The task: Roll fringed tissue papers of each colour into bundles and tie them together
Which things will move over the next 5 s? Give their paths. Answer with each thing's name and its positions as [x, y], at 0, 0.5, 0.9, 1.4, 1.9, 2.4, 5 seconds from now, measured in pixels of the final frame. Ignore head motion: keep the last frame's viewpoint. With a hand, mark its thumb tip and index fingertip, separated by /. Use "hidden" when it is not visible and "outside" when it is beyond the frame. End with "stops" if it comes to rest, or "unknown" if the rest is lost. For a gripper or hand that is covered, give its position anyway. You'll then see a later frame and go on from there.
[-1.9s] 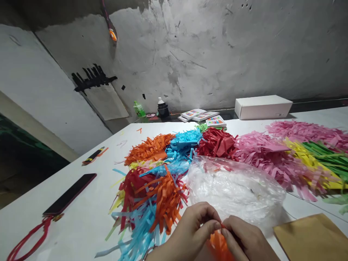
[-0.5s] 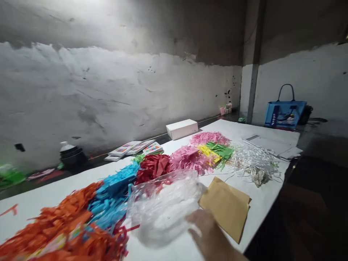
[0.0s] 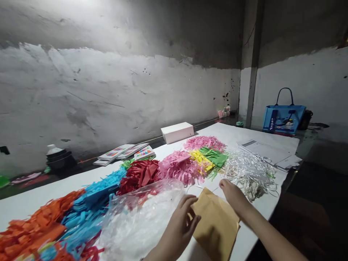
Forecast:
length of white string: [213, 191] [211, 177] [180, 193] [181, 201] [186, 196] [189, 201] hidden
left hand: [201, 214]/[203, 200] [182, 174]/[182, 176] [175, 184]/[173, 191] [180, 181]/[178, 189] [177, 181]/[178, 180] [187, 187]/[186, 197] outside
right hand: [218, 187]/[217, 188] [232, 186]/[226, 191] [224, 185]/[222, 192] [225, 182]/[224, 189] [219, 178]/[217, 183] [228, 178]/[225, 182] unknown

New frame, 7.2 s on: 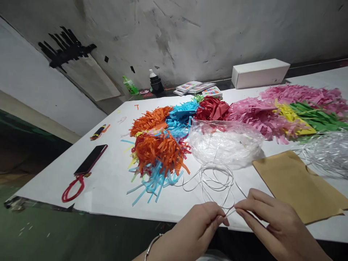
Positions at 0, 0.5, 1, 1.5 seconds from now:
metal needle: [229, 209] [230, 219] [220, 212] [244, 189]
left hand: [222, 217]/[230, 228] [216, 227]/[226, 236] [215, 217]/[222, 227] [216, 199]/[219, 211]
right hand: [242, 212]/[235, 214] [240, 207]/[240, 217] [223, 207]/[221, 216] [250, 185]/[250, 191]

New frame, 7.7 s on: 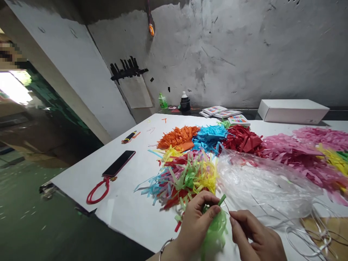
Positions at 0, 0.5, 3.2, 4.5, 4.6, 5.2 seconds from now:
length of white string: hidden [312, 235] hidden [325, 241] stops
metal needle: hidden [226, 206] hidden [232, 216] stops
light green tissue tassel: [214, 231] [211, 220] [216, 202] stops
yellow tissue tassel: [208, 175] [208, 175] [207, 165] [217, 245] [218, 245] [215, 251]
left hand: [221, 207]/[219, 204] [224, 216]/[227, 216] [206, 172]/[213, 170] [224, 215]/[223, 225] [225, 215]/[224, 226] [226, 220]/[225, 231]

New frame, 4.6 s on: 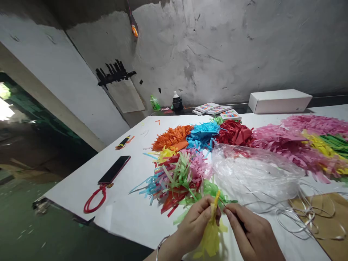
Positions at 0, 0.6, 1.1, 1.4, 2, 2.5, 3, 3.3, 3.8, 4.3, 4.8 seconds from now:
length of white string: [302, 216] [302, 215] [303, 216] [303, 216] [302, 216] [303, 216] [303, 215] [303, 214] [302, 214] [302, 214] [283, 208]
metal needle: [223, 206] [225, 205] [233, 199] [228, 201] [225, 204] [223, 207] [222, 208] [224, 209] [226, 209] [224, 201] [256, 179]
yellow tissue tassel: [211, 233] [209, 240] [210, 236] [213, 241] [212, 238] [211, 245] [211, 248] [214, 245] [216, 246] [217, 246] [211, 227]
left hand: [216, 205]/[217, 216] [217, 210]/[218, 220] [219, 217]/[227, 210] [223, 212]/[225, 221] [220, 208]/[221, 218] [217, 206]/[219, 216] [219, 206]/[218, 217] [219, 207]/[217, 217] [220, 215]/[220, 224] [221, 219]/[225, 222] [203, 196]/[213, 191]
right hand: [229, 214]/[223, 215] [233, 218]/[226, 212] [235, 211]/[229, 205] [234, 217]/[228, 209] [232, 217]/[225, 207] [231, 220]/[224, 212] [230, 224]/[223, 212] [231, 223]/[223, 214] [228, 221]/[222, 219] [224, 213]/[222, 219] [254, 188]/[255, 189]

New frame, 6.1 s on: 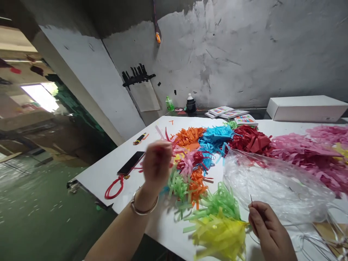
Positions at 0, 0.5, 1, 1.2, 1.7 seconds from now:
length of white string: [321, 239] [310, 244] [328, 249] [334, 247] [333, 245]
metal needle: [251, 199] [243, 201] [250, 205] [256, 206] [253, 204]
pink tissue tassel: [182, 161] [178, 167] [176, 165] [181, 163] [194, 156]
left hand: [170, 149]/[171, 146] [192, 158]/[194, 156] [200, 160]/[198, 164] [200, 161]/[199, 161] [199, 147]/[201, 147]
right hand: [251, 209]/[249, 208] [243, 212]/[242, 211] [251, 215]/[247, 216] [257, 216]/[253, 216] [253, 215]/[249, 212]

